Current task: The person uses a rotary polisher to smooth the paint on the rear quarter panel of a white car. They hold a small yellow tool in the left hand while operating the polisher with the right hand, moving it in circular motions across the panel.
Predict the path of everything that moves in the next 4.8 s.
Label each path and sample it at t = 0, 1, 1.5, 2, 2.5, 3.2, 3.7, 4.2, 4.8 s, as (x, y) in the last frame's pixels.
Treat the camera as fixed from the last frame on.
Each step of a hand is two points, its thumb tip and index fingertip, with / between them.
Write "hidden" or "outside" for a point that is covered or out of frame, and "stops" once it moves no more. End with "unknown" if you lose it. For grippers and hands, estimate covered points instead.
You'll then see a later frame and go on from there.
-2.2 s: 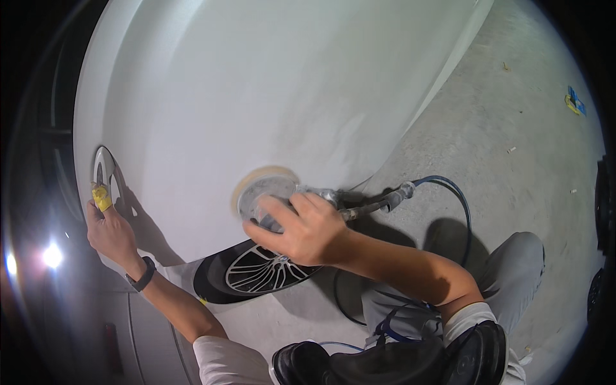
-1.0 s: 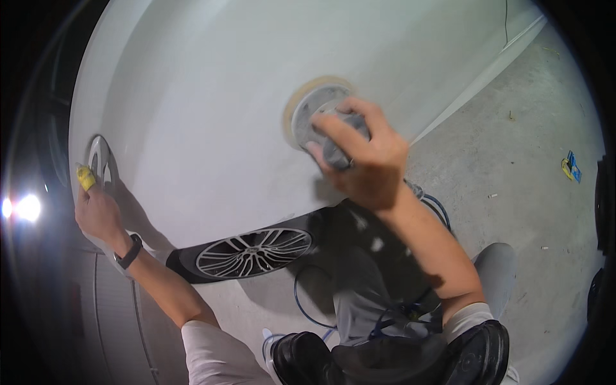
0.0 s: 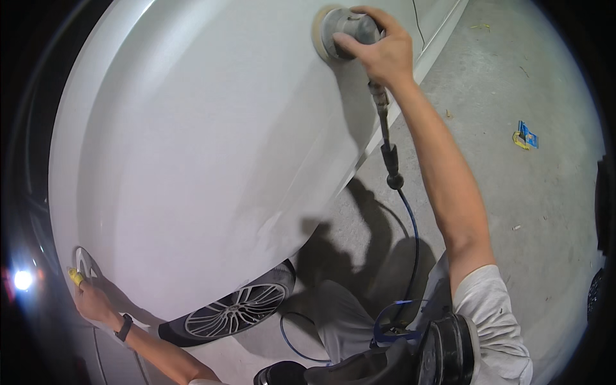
grey pneumatic rotary polisher: (346, 34) (259, 174) (360, 29) (253, 247) (320, 93) (242, 246) (312, 103) (311, 133) (343, 63)
small yellow tool: (75, 276) (75, 278) (72, 280) (68, 277) (68, 282) (67, 279) (71, 284) (68, 285) (74, 296)
left hand: (77, 278)/(78, 276) (72, 274)/(79, 278) (72, 277)/(77, 282) (69, 276)/(72, 276) (72, 286)/(75, 285) (71, 282)/(75, 281) (74, 286)/(77, 287) (73, 287)/(74, 286) (78, 295)/(80, 297)
right hand: (332, 41)/(347, 15) (261, 199)/(249, 182) (350, 33)/(366, 14) (258, 266)/(242, 260) (313, 105)/(324, 76) (248, 268)/(229, 263) (307, 116)/(313, 90) (303, 153)/(312, 128) (335, 77)/(347, 56)

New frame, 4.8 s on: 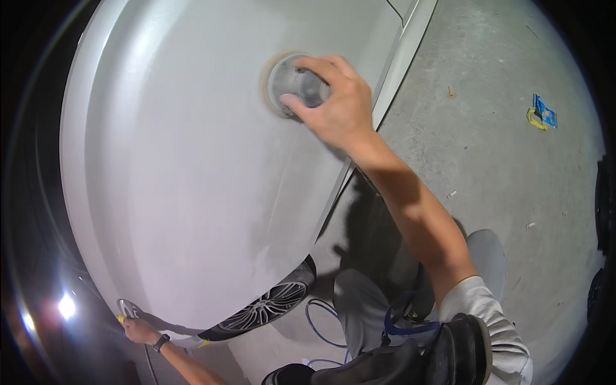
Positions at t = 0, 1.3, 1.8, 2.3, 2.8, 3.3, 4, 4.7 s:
grey pneumatic rotary polisher: (297, 86) (335, 113) (313, 98) (322, 98) (314, 108) (289, 213) (301, 188) (299, 146)
right hand: (293, 105)/(301, 76) (323, 127)/(332, 105) (305, 118)/(317, 92) (312, 119)/(324, 94) (308, 130)/(317, 105) (287, 229)/(282, 220) (297, 201)/(296, 190) (300, 164)/(300, 146)

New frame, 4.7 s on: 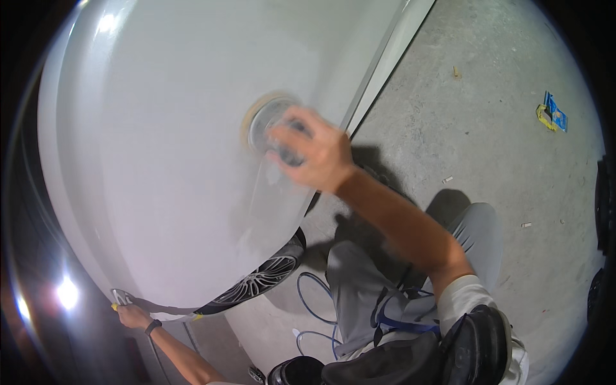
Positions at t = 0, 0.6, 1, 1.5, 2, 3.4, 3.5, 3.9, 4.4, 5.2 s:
grey pneumatic rotary polisher: (277, 129) (323, 90) (306, 107) (306, 113) (297, 120) (245, 225) (246, 241) (282, 148) (247, 261) (250, 227)
small yellow tool: (115, 307) (114, 308) (114, 308) (114, 307) (116, 307) (113, 293) (115, 288) (108, 291) (106, 294) (104, 293)
left hand: (118, 303)/(121, 305) (116, 306)/(121, 306) (115, 305)/(120, 305) (116, 305)/(121, 304) (116, 305)/(122, 304) (115, 295)/(117, 290) (115, 290)/(116, 283) (108, 289)/(106, 285) (106, 294)/(107, 288) (110, 295)/(111, 291)
right hand: (278, 147)/(277, 130) (314, 103)/(328, 78) (303, 124)/(313, 100) (299, 130)/(306, 107) (290, 138)/(293, 115) (254, 236)/(240, 236) (252, 249)/(240, 250) (274, 159)/(284, 133) (253, 268)/(243, 269) (255, 240)/(246, 238)

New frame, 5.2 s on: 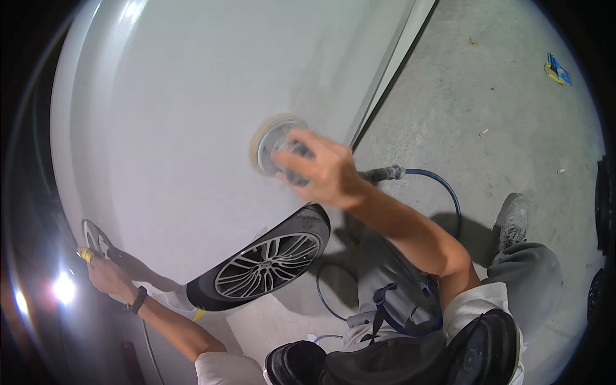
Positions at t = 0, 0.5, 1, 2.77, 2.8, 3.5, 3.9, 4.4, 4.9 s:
grey pneumatic rotary polisher: (284, 148) (331, 37) (282, 168) (301, 160) (297, 173) (310, 147) (319, 119) (318, 122) (314, 133)
right hand: (286, 172)/(278, 158) (322, 48)/(336, 22) (289, 186)/(279, 176) (305, 172)/(302, 161) (300, 184)/(296, 175) (309, 166)/(307, 152) (315, 139)/(317, 117) (316, 140)/(316, 119) (311, 150)/(311, 129)

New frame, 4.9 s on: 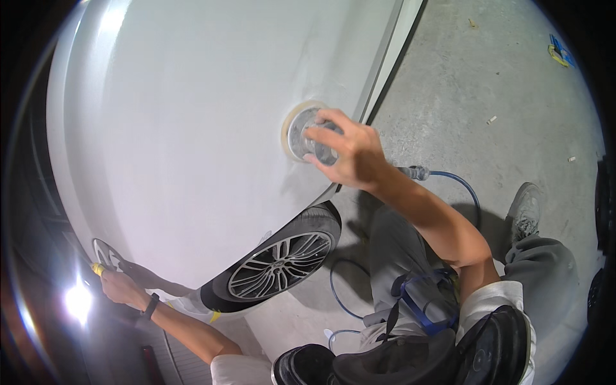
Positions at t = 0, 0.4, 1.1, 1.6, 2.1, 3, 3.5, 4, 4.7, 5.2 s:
grey pneumatic rotary polisher: (314, 134) (313, 127) (329, 63) (328, 71) (335, 54) (331, 63) (345, 23) (322, 78) (336, 52) (341, 52)
right hand: (312, 151)/(310, 131) (313, 146)/(311, 122) (328, 75)/(330, 50) (325, 84)/(327, 60) (330, 72)/(333, 48) (328, 76)/(331, 52) (338, 37)/(342, 14) (320, 96)/(320, 73) (332, 65)/(335, 41) (332, 67)/(337, 42)

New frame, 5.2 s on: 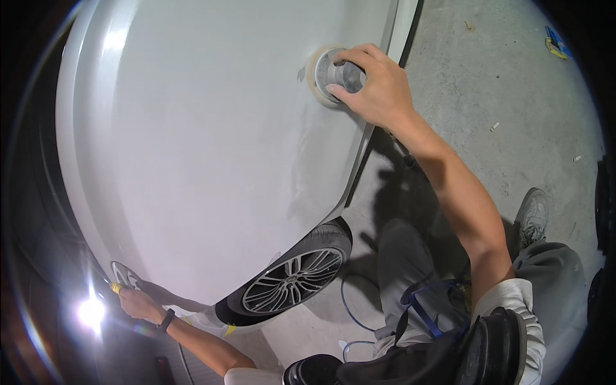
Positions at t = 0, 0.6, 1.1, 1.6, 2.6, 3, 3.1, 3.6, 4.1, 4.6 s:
grey pneumatic rotary polisher: (338, 76) (332, 73) (337, 47) (337, 38) (289, 162) (304, 85) (307, 77) (315, 80) (312, 128) (305, 140)
right hand: (331, 91)/(333, 66) (331, 81)/(331, 57) (333, 60)/(337, 37) (329, 50)/(336, 26) (290, 186)/(281, 170) (304, 111)/(302, 84) (305, 103)/(305, 74) (312, 98)/(317, 69) (310, 150)/(311, 126) (308, 160)/(307, 134)

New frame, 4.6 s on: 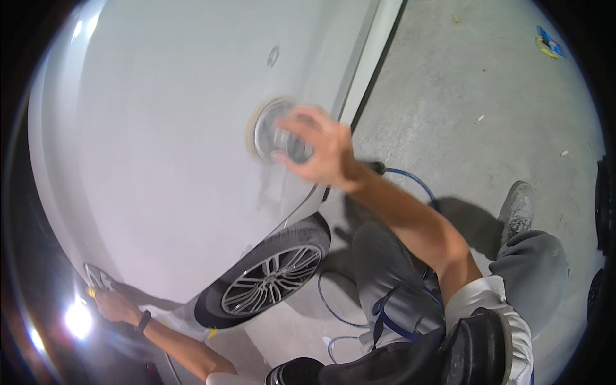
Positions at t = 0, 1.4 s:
grey pneumatic rotary polisher: (280, 132) outside
right hand: (283, 154)/(282, 126) (310, 13)/outside

